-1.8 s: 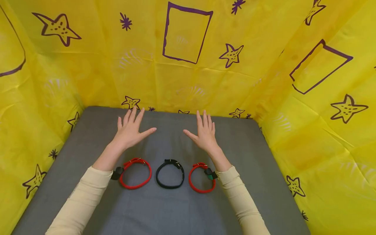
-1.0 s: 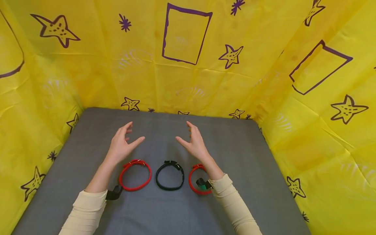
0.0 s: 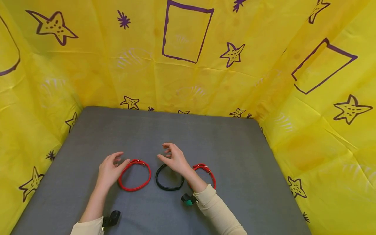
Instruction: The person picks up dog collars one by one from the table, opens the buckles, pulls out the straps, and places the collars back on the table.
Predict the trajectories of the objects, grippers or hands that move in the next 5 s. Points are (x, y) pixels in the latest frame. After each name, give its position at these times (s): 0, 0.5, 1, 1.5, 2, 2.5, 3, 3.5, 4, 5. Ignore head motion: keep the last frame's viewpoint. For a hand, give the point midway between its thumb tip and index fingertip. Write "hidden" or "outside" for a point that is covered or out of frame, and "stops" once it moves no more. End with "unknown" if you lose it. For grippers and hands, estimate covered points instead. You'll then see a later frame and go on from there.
red dog collar: (135, 176) (135, 176) (135, 176) (136, 175) (137, 174) (151, 163) (161, 158) (168, 150) (170, 148) (170, 147)
left hand: (122, 157) (119, 165) (119, 169) (119, 171) (121, 169) (135, 159) (145, 153) (154, 146) (156, 144) (158, 147)
right hand: (157, 151) (148, 159) (144, 164) (142, 166) (144, 164) (159, 155) (168, 150) (177, 144) stops

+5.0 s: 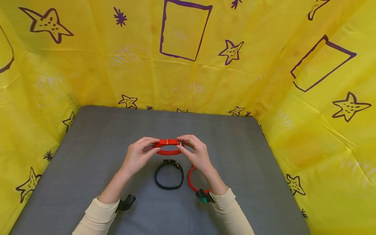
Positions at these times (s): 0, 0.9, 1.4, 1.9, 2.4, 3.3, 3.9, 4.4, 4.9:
left hand: (157, 147) (161, 148) (166, 150) stops
right hand: (175, 145) (175, 147) (174, 149) (171, 150) (168, 151) (170, 151) (172, 150) (169, 150) (167, 152)

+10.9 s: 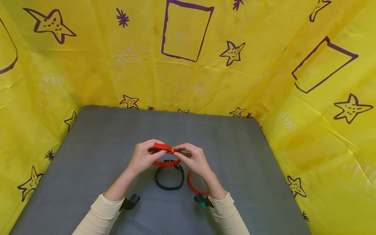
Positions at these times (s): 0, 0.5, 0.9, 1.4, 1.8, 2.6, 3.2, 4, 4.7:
red dog collar: (166, 155) (166, 156) (166, 157) (165, 158) (164, 160) (164, 160) (166, 162) (168, 164) (169, 169)
left hand: (164, 151) (162, 150) (160, 149) (159, 149) (160, 149) (162, 153) (162, 154) (157, 149) (147, 141)
right hand: (172, 154) (172, 154) (173, 154) (173, 154) (170, 154) (170, 155) (172, 155) (178, 153) (185, 146)

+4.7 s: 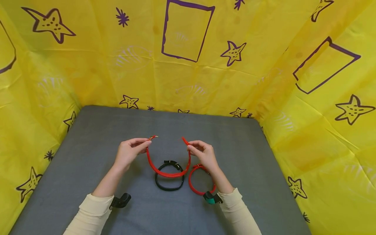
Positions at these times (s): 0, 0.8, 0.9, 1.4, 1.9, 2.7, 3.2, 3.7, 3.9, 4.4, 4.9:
red dog collar: (169, 170) (172, 161) (172, 159) (172, 147) (173, 137) (173, 129) (174, 130) (174, 133) stops
left hand: (146, 142) (136, 137) (135, 136) (131, 132) (132, 128) (134, 125) (136, 125) stops
right hand: (186, 147) (202, 137) (203, 136) (206, 132) (208, 131) (206, 129) stops

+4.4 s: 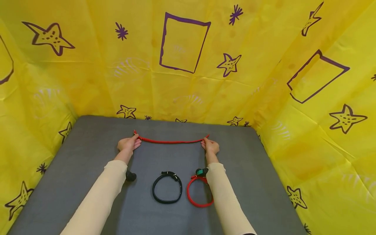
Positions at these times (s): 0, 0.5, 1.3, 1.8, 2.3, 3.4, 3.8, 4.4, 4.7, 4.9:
left hand: (133, 137) (134, 137) (143, 147) (147, 154) (151, 163) (153, 177) (154, 180) stops
right hand: (202, 140) (202, 139) (198, 145) (193, 150) (187, 157) (176, 175) (175, 178) stops

